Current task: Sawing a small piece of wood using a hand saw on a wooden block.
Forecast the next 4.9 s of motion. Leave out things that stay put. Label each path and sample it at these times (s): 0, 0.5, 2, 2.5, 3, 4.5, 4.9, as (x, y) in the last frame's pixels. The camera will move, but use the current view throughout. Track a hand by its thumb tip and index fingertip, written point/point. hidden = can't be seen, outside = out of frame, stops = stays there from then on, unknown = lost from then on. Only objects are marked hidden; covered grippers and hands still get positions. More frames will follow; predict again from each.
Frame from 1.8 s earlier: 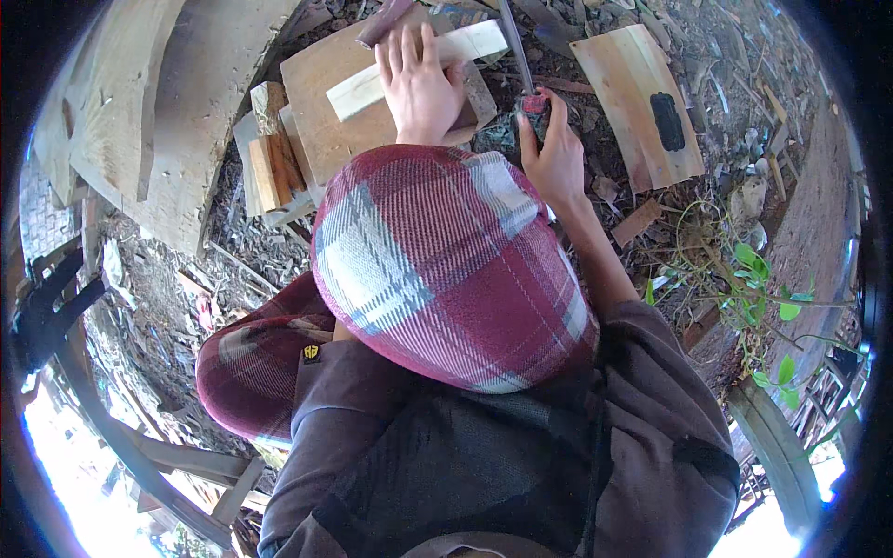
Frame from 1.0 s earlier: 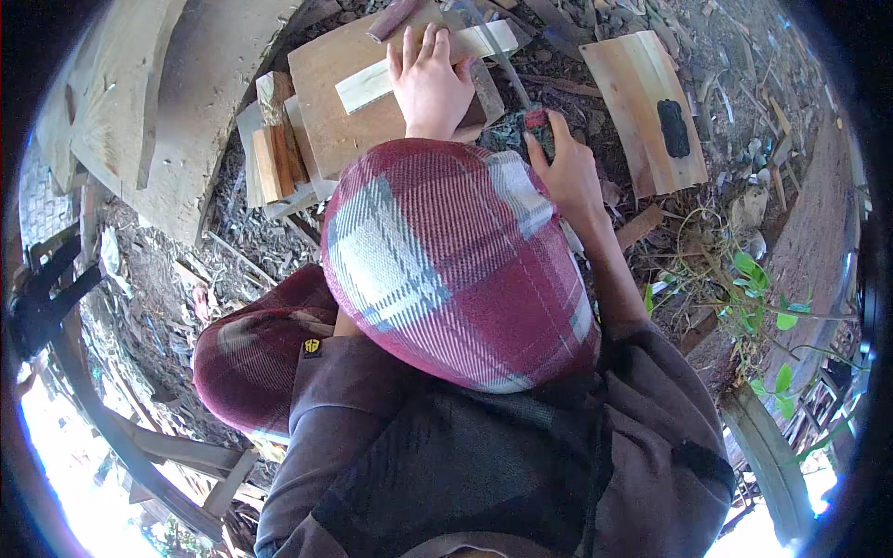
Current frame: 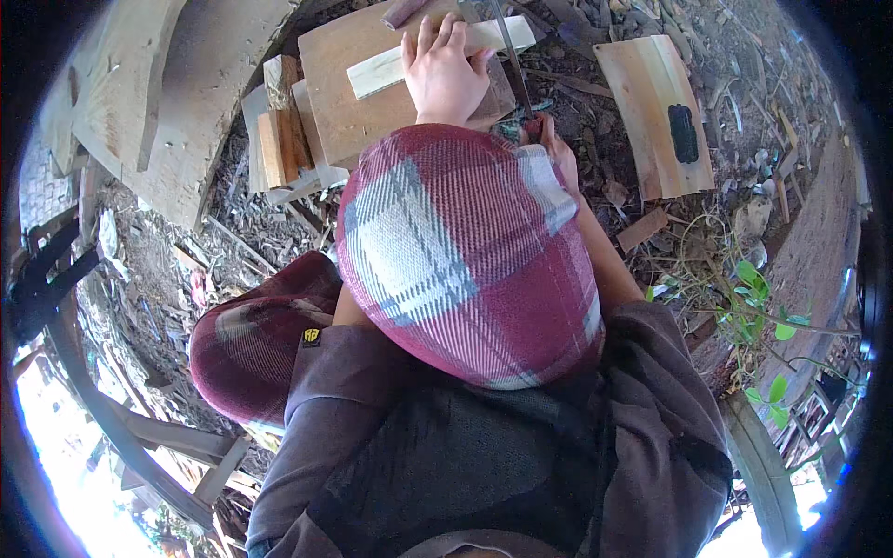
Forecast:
hand saw with red and black handle: (522, 89) (534, 112) (528, 74) (537, 96) (537, 93) (535, 94) (516, 47)
right hand: (521, 134)/(536, 119) (532, 157)/(545, 148) (536, 125)/(554, 111) (544, 156)/(558, 141) (544, 149)/(561, 137) (542, 152)/(555, 137) (528, 91)/(540, 77)

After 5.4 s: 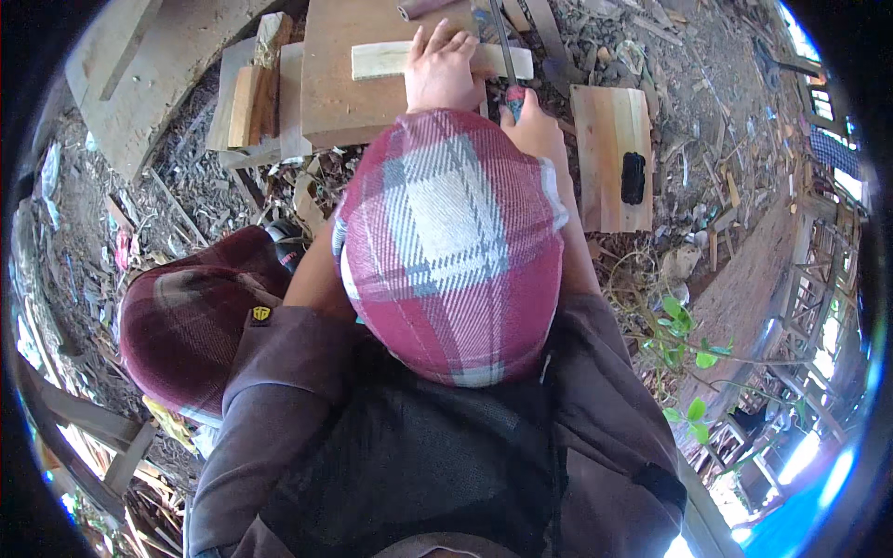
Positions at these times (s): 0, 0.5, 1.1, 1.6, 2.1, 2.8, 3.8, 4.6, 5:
hand saw with red and black handle: (508, 64) (505, 57) (505, 57) (501, 50) (545, 99) (509, 87) (532, 129) (527, 105) (531, 119)
left hand: (479, 69)/(475, 39) (478, 70)/(472, 37) (478, 66)/(470, 35) (478, 66)/(466, 32) (476, 75)/(465, 41) (463, 65)/(462, 53) (468, 61)/(464, 51) (460, 66)/(469, 54) (459, 62)/(464, 51)
right hand: (505, 110)/(525, 103) (500, 110)/(521, 100) (505, 105)/(524, 98) (506, 92)/(522, 81) (535, 153)/(556, 139) (507, 138)/(525, 118) (536, 189)/(548, 171) (528, 157)/(542, 144) (530, 175)/(541, 161)

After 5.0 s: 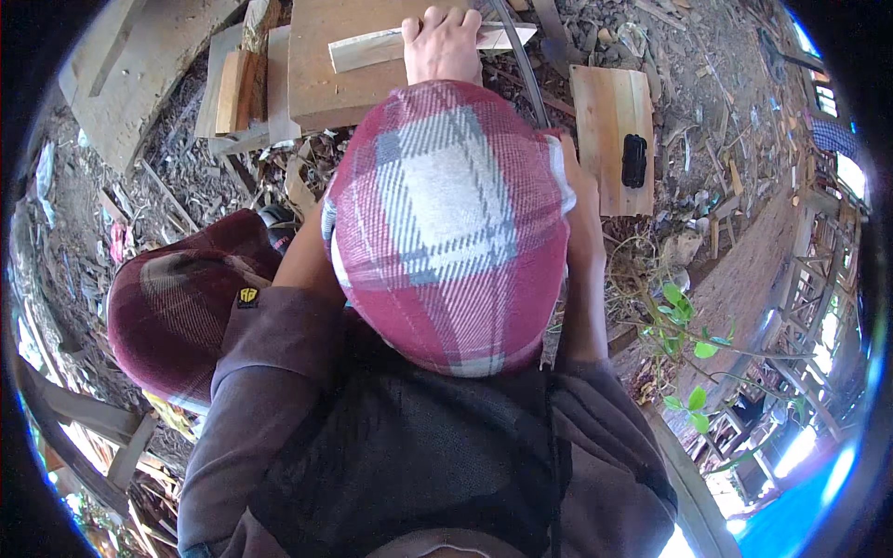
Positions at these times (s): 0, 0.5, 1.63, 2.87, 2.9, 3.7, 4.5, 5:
hand saw with red and black handle: (536, 100) (539, 100) (514, 38) (531, 103) (533, 102) (515, 55) (513, 99) (508, 87)
left hand: (462, 41)/(467, 30) (482, 44)/(486, 35) (470, 36)/(469, 23) (466, 35)/(469, 21) (466, 34)/(469, 20) (471, 39)/(470, 25) (471, 31)/(452, 10) (469, 48)/(459, 11)
right hand: (533, 157)/(546, 144) (533, 151)/(544, 141) (507, 63)/(529, 73) (527, 152)/(533, 152) (530, 151)/(535, 151) (507, 90)/(524, 89) (514, 155)/(535, 142) (503, 135)/(523, 122)

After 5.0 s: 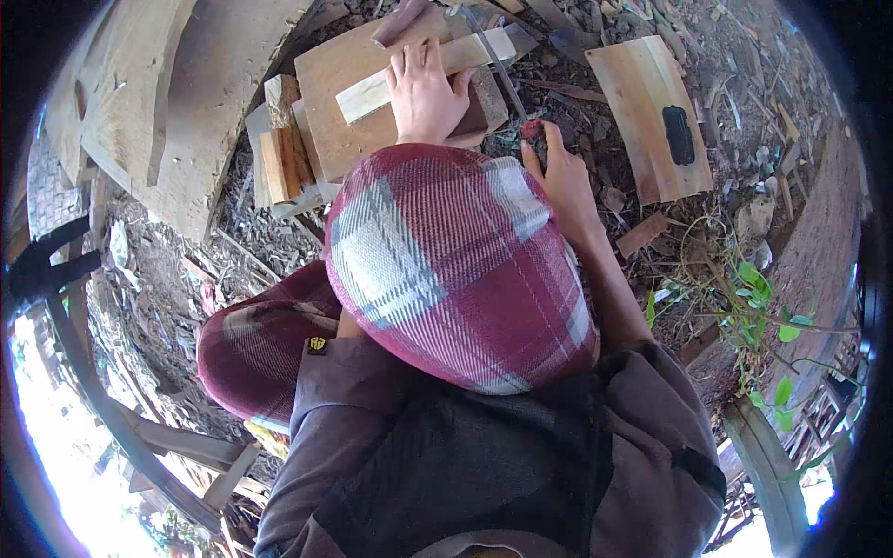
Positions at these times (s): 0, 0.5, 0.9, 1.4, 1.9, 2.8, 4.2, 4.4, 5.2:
hand saw with red and black handle: (516, 98) (513, 100) (508, 82) (524, 107) (527, 111) (500, 53) (528, 109) (516, 89) (533, 103)
right hand: (525, 147)/(543, 127) (524, 150)/(542, 129) (512, 128)/(529, 119) (538, 168)/(551, 157) (539, 168)/(549, 157) (512, 91)/(528, 83) (542, 164)/(551, 154) (525, 138)/(539, 130) (552, 161)/(567, 153)

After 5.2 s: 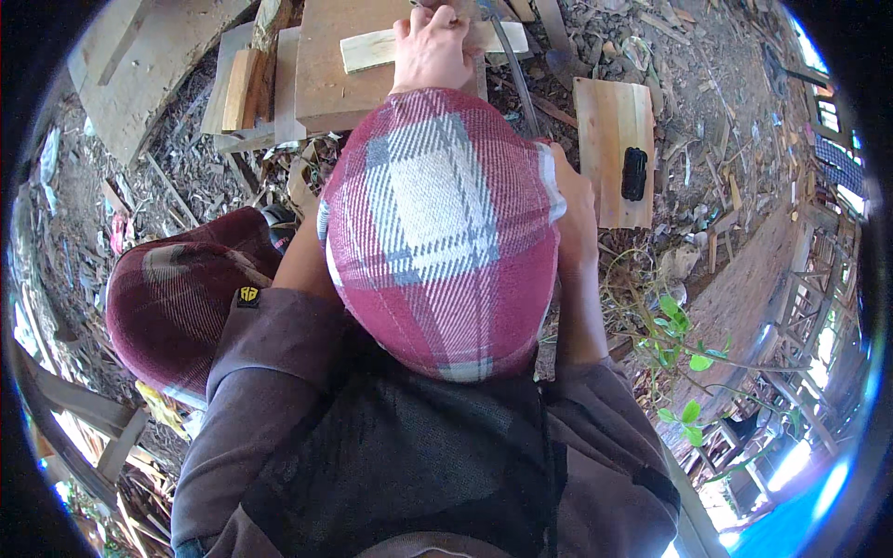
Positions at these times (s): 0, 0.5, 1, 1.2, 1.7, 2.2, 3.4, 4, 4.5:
hand saw with red and black handle: (527, 106) (512, 63) (508, 83) (517, 53) (514, 48) (518, 62) (519, 48) (518, 57) (518, 45)
left hand: (466, 50)/(464, 28) (472, 51)/(470, 25) (465, 52)/(466, 25) (480, 53)/(480, 27) (476, 49)/(478, 29) (477, 49)/(480, 31) (478, 51)/(481, 27) (479, 56)/(474, 29) (484, 58)/(484, 30)
right hand: (527, 163)/(540, 160) (507, 107)/(524, 103) (498, 129)/(514, 126) (508, 96)/(527, 95) (506, 90)/(524, 90) (505, 102)/(523, 99) (517, 92)/(538, 91) (522, 105)/(537, 100) (511, 84)/(532, 84)

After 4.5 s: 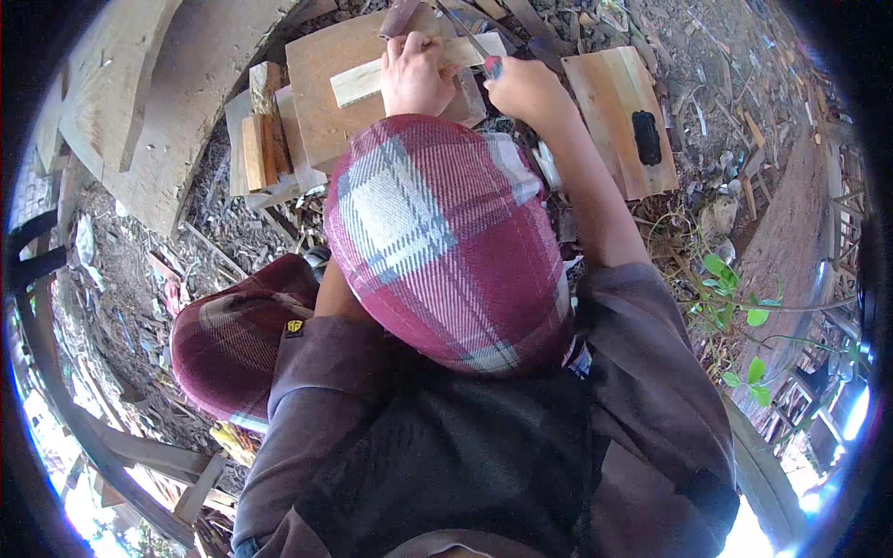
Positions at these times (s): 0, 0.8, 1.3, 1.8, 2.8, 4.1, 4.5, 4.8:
hand saw with red and black handle: (479, 46) (489, 78) (481, 64) (476, 69) (472, 43) (470, 44) (501, 64) (486, 79)
small pale wood strip: (419, 67) (403, 69) (405, 66) (400, 70) (413, 66) stops
left hand: (453, 68)/(443, 43) (438, 72)/(431, 47) (438, 72)/(430, 47) (436, 72)/(426, 50) (453, 67)/(441, 40) (441, 64)/(435, 52) (448, 67)/(432, 40) (447, 65)/(428, 36)
right hand: (485, 85)/(506, 78) (499, 125)/(519, 112) (488, 100)/(511, 93) (484, 114)/(504, 102) (478, 83)/(497, 73) (478, 73)/(509, 63) (518, 111)/(537, 92) (506, 132)/(519, 96)

